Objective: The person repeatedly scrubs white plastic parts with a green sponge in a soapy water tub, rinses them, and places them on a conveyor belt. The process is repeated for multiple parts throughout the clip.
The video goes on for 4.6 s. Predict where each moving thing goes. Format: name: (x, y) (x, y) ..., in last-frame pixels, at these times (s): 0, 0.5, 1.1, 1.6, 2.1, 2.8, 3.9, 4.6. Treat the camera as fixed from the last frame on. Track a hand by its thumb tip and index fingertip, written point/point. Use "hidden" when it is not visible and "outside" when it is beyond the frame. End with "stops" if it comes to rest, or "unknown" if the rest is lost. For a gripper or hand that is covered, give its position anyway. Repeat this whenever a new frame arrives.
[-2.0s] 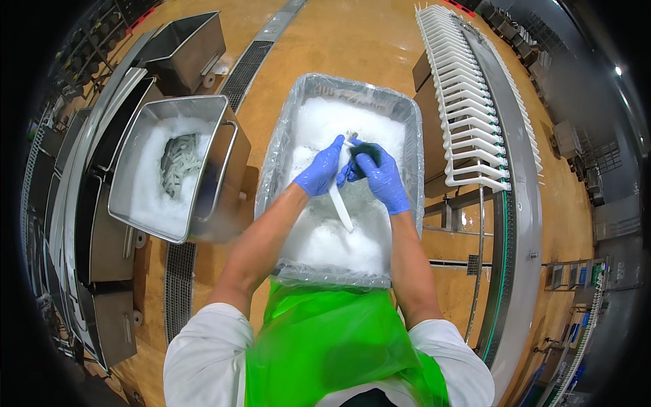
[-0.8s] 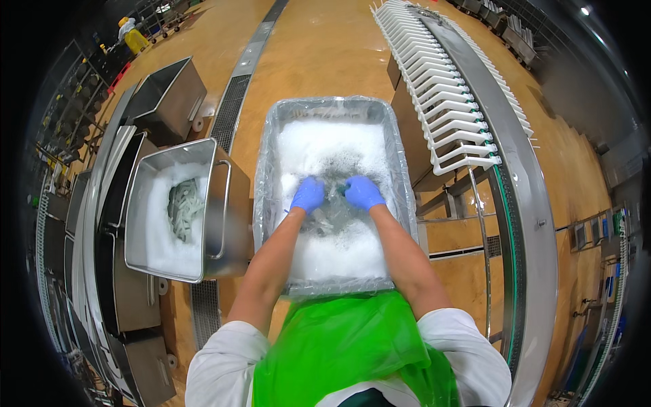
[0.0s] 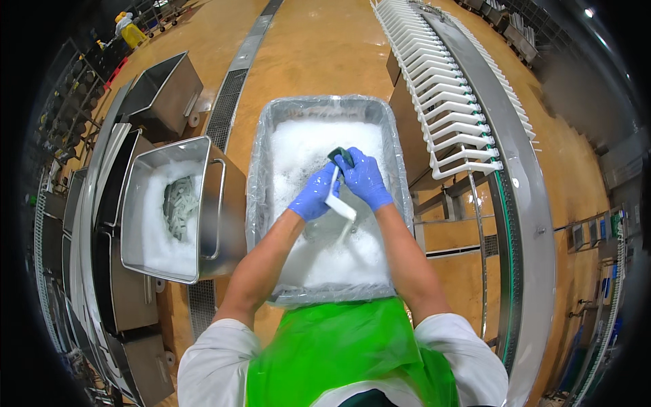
green scouring sponge: (341, 158) (342, 156) (348, 156) (348, 164) (346, 158) (343, 179) (345, 184) (338, 175)
white bent plastic part: (338, 203) (340, 198) (325, 218) (306, 221) (301, 234) (322, 218) (282, 180) hidden
left hand: (331, 163)/(338, 174) (336, 163)/(343, 176) (346, 185)/(350, 191) (342, 190)/(346, 196) (351, 192)/(349, 189) (342, 186)/(339, 188) (333, 182)/(330, 181) (339, 184)/(333, 189)
right hand: (339, 160)/(346, 160) (340, 156)/(345, 156) (341, 159)/(346, 152) (343, 158)/(345, 162) (342, 159)/(348, 157) (339, 179)/(337, 176) (342, 172)/(345, 180) (334, 164)/(339, 164)

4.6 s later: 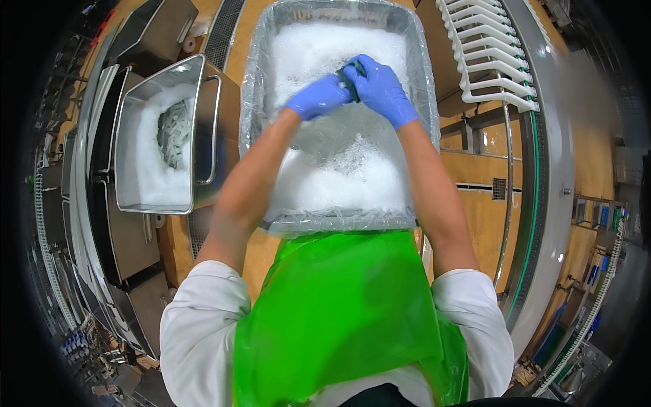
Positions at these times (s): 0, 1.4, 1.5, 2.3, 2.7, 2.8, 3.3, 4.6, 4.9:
green scouring sponge: (351, 79) (342, 107) (351, 99) (372, 70) (372, 73) (369, 70) (368, 60) (376, 63) hidden
white bent plastic part: hidden hidden hidden (342, 128) (338, 123) (338, 120) (365, 107) (300, 110) (303, 130)
left hand: (351, 90)/(344, 97) (347, 94)/(338, 110) (349, 93)/(340, 111) (349, 50)/(355, 90) (347, 51)/(359, 83) (346, 52)/(357, 85) (350, 62)/(357, 80) (342, 79)/(356, 80) (326, 104)/(317, 102)
right hand: (348, 66)/(353, 67) (356, 105)/(354, 101) (358, 102)/(354, 97) (365, 71)/(365, 63) (363, 70)/(364, 63) (363, 67)/(360, 60) (363, 62)/(362, 58) (372, 50)/(356, 59) (362, 93)/(359, 90)

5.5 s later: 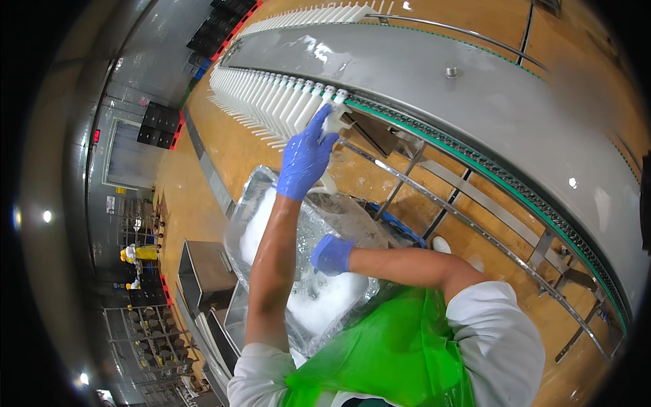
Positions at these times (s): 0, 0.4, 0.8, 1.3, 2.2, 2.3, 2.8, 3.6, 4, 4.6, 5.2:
green scouring sponge: hidden hidden (313, 238) (367, 104) (358, 98) (394, 96) (334, 86) (324, 234) (282, 238) (288, 237) (292, 237)
white bent plastic part: (328, 153) (340, 138) (339, 143) stops
white bent plastic part: hidden hidden hidden hidden hidden hidden hidden (295, 242) (276, 246) (316, 242) (285, 278)
left hand: (332, 138)/(323, 109) (352, 120)/(350, 95) (298, 187)/(298, 184) (332, 253)/(329, 246) (332, 253)/(331, 248) (345, 242)/(344, 234) (342, 263)/(343, 257) (295, 241)/(302, 239) (272, 247)/(284, 244) (313, 244)/(320, 252) (300, 246)/(296, 247)
right hand: (321, 262)/(322, 261) (320, 261)/(318, 261) (318, 235)/(310, 234) (373, 104)/(368, 100) (359, 98)/(357, 96) (393, 94)/(388, 89) (340, 85)/(337, 82) (316, 234)/(315, 228) (280, 244)/(282, 239) (294, 210)/(302, 206) (278, 234)/(287, 223)

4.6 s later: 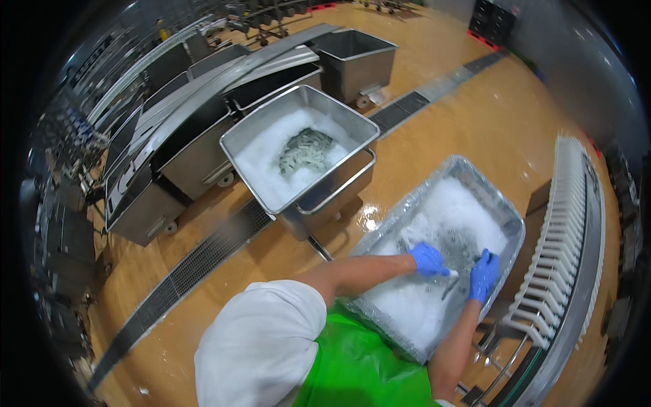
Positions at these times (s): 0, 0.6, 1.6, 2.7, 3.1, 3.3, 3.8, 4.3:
green scouring sponge: (465, 254) (465, 260) (491, 257) (447, 259) (457, 263) (464, 259) (486, 248) (463, 242)
white bent plastic part: (448, 273) (420, 239) (472, 247) (469, 259) (463, 253) (472, 254) (499, 257) (432, 252)
left hand: (450, 274)/(432, 269) (455, 267)/(452, 257) (470, 257)/(470, 262) (458, 215)/(453, 234) (444, 249)/(425, 254) (431, 260)/(423, 253) (463, 252)/(460, 251) (446, 237)/(444, 231)
right hand: (480, 253)/(478, 257) (475, 250)/(476, 252) (493, 243)/(488, 246) (444, 248)/(444, 247) (453, 257)/(454, 259) (442, 254)/(443, 255) (493, 240)/(489, 242) (472, 241)/(471, 236)

